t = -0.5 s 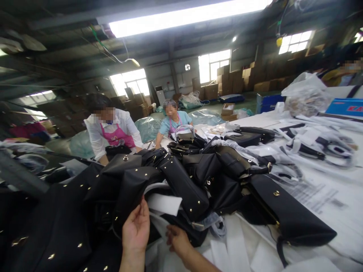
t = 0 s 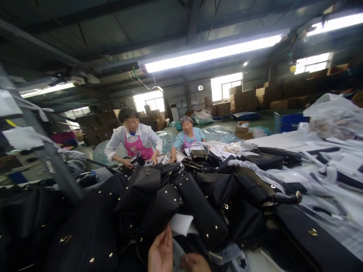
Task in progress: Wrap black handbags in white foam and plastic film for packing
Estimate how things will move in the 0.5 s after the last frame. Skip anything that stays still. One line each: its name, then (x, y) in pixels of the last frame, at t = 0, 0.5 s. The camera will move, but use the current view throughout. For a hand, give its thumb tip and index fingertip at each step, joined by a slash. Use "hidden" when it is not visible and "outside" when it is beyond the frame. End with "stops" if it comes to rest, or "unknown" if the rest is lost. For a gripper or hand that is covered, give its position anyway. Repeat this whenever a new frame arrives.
black handbag with gold studs: (159, 212) (168, 223)
right hand: (179, 254)/(181, 263) (231, 209)/(216, 206)

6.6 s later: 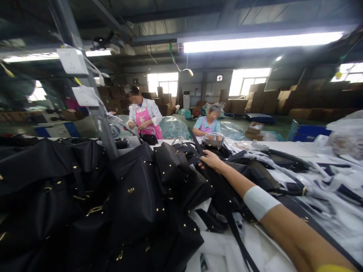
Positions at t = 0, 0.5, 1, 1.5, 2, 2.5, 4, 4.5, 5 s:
long black leather strap: (218, 189) (209, 223) (169, 252) outside outside outside outside hidden hidden
right hand: (197, 157)/(197, 155) (203, 180)/(206, 185) (231, 254)/(222, 247) outside outside unknown

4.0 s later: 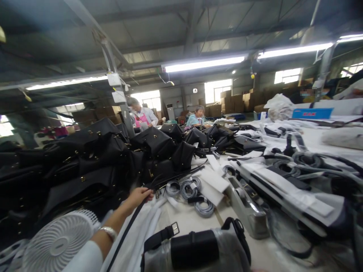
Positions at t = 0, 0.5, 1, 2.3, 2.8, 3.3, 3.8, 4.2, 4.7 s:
black handbag wrapped in foam and film: hidden (204, 264) (204, 264) (204, 264) (204, 264) (204, 264) (229, 249) (225, 246) (227, 252)
long black leather strap: (154, 187) (122, 191) (126, 195) hidden hidden outside (228, 220) (231, 222) (235, 220)
left hand: (154, 189)/(154, 191) (130, 174)/(135, 172) (116, 162)/(118, 147) unknown

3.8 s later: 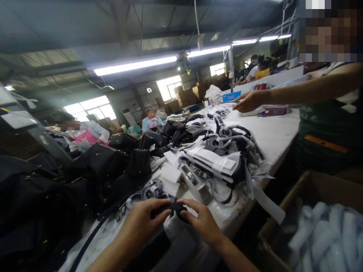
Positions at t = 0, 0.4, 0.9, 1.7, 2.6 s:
long black leather strap: (174, 207) (177, 206) (180, 204) (180, 208) (184, 208)
left hand: (169, 211)/(171, 202) (175, 208)/(176, 204) (177, 205)/(180, 202) (183, 203)/(178, 204) (183, 211)/(185, 208)
right hand: (181, 211)/(177, 202) (181, 211)/(178, 203) (182, 212)/(179, 202) (184, 215)/(181, 204) (188, 213)/(187, 211)

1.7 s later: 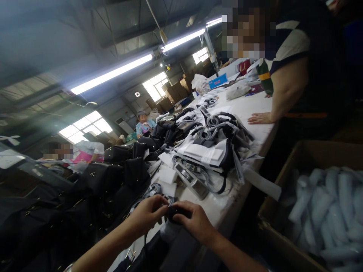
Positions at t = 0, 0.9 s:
right hand: (174, 217)/(171, 207) (176, 215)/(177, 213)

